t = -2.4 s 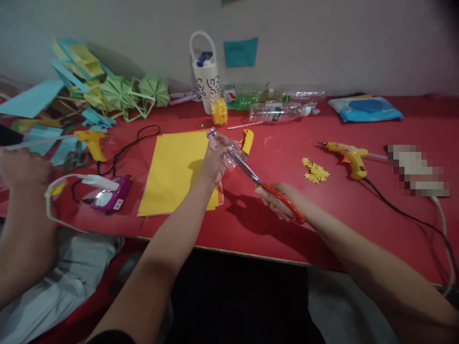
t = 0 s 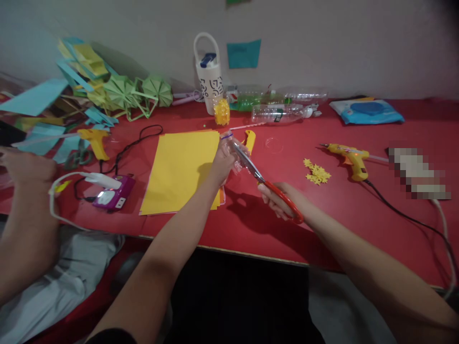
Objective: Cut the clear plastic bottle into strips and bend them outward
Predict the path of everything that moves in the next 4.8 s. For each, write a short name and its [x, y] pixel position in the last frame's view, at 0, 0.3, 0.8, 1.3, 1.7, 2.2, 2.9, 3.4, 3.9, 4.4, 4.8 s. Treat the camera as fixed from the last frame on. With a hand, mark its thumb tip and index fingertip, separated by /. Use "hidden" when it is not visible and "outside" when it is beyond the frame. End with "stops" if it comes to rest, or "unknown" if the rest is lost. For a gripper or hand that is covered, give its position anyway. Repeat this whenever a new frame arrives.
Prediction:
clear plastic bottle top: [235, 151] [238, 152] [237, 153] [225, 149] [234, 151] [253, 161] [253, 166] [235, 155] [215, 148] [220, 147] [220, 147]
red and yellow handled scissors: [264, 183] [266, 182] [265, 181] [263, 185] [270, 175] [277, 169] [276, 171] [271, 173] [265, 187] stops
left hand: [247, 149]/[237, 145] [250, 150]/[241, 147] [248, 148]/[239, 146] [235, 147]/[226, 140] [237, 147]/[231, 140] [248, 159]/[255, 148] [258, 164]/[254, 158] [242, 152]/[236, 148] [220, 140]/[216, 142] [227, 141]/[219, 141] [228, 139]/[218, 141]
right hand: [251, 185]/[267, 201] [251, 184]/[268, 201] [249, 186]/[269, 200] [252, 188]/[266, 204] [256, 180]/[271, 193] [265, 177]/[278, 183] [267, 181]/[280, 186] [258, 183]/[276, 189] [256, 198]/[271, 205] [253, 199]/[268, 206] [251, 199]/[267, 206]

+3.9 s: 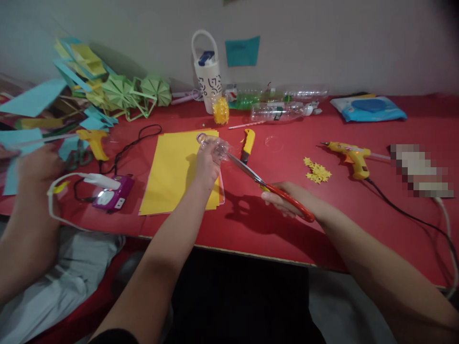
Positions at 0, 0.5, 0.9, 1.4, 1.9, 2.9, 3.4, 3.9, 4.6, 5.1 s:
clear plastic bottle top: [214, 147] [219, 147] [219, 147] [219, 146] [217, 143] [222, 146] [219, 143] [221, 144] [226, 147] [228, 148]
left hand: [219, 139]/[215, 142] [226, 140]/[218, 140] [227, 138]/[217, 140] [225, 137]/[215, 139] [223, 133]/[214, 135] [228, 140]/[217, 137] [227, 135]/[215, 133] [227, 136]/[216, 135] [232, 133]/[221, 136] [234, 133]/[223, 134]
right hand: [255, 197]/[270, 204] [252, 199]/[268, 206] [250, 198]/[266, 205] [248, 194]/[266, 205] [248, 195]/[266, 205] [244, 194]/[263, 205] [247, 198]/[264, 208] [244, 197]/[265, 208] [245, 196]/[265, 207] [246, 191]/[264, 204]

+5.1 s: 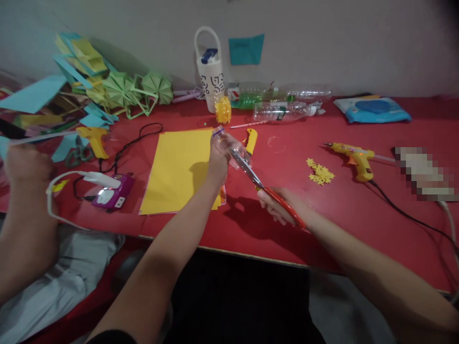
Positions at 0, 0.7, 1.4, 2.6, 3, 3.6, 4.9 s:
left hand: [238, 133]/[226, 134] [243, 137]/[226, 137] [245, 143]/[227, 139] [246, 142]/[228, 139] unknown

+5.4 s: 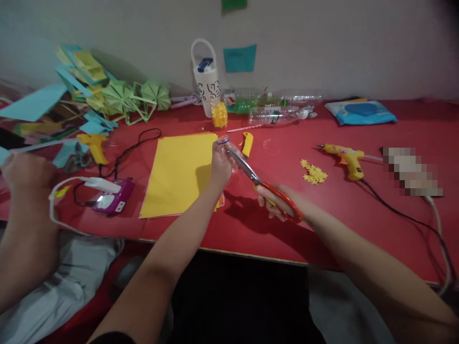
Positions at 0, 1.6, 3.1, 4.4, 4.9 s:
clear plastic bottle top: [229, 155] [243, 163] [249, 163] [254, 167] [254, 166]
red and yellow handled scissors: [260, 183] [255, 173] [266, 172] [270, 171] [276, 172]
left hand: [239, 151]/[226, 142] [249, 155]/[240, 138] [255, 163]/[245, 144] [255, 161]/[253, 154] [260, 169]/[256, 158]
right hand: [251, 186]/[263, 204] [252, 182]/[259, 179] [260, 180]/[267, 180] [265, 179]/[275, 182] [267, 178]/[276, 181]

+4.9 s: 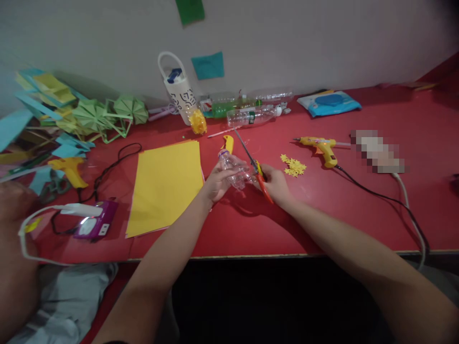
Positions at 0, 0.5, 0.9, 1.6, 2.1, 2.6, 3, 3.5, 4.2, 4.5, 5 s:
clear plastic bottle top: [235, 169] [232, 177] [227, 168] [202, 156] [202, 156] [204, 155] [202, 156] [203, 156] [202, 157] [201, 157] [205, 158]
red and yellow handled scissors: [257, 171] [248, 175] [252, 174] [252, 184] [248, 190] stops
left hand: [240, 171]/[236, 161] [234, 164]/[230, 162] [231, 161]/[224, 159] [202, 147]/[197, 150] [204, 147]/[200, 149] [205, 146]/[200, 140] [206, 147]/[199, 143] [206, 147]/[199, 142] [206, 146]/[199, 141] [205, 145]/[198, 143] [211, 149]/[202, 149]
right hand: [249, 178]/[259, 180] [247, 184]/[254, 182] [244, 184]/[256, 184] [246, 198]/[258, 202] [240, 204]/[253, 209] [241, 202]/[253, 210] [241, 203]/[253, 209] [241, 203]/[254, 209] [238, 199]/[255, 208] stops

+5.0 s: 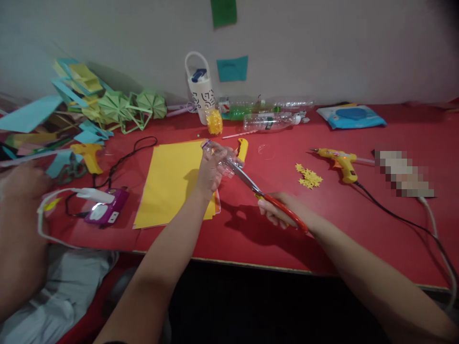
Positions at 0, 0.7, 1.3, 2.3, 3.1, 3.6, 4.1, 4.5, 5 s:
clear plastic bottle top: [221, 158] [220, 157] [224, 159] [227, 160] [230, 161] [228, 160] [230, 161] stops
left hand: [228, 149]/[219, 148] [225, 148]/[216, 148] [232, 153]/[221, 148] [236, 155]/[223, 149] [243, 159]/[227, 151] [242, 156]/[226, 151] [246, 161]/[229, 153] [245, 162]/[228, 153] [247, 164]/[232, 155]

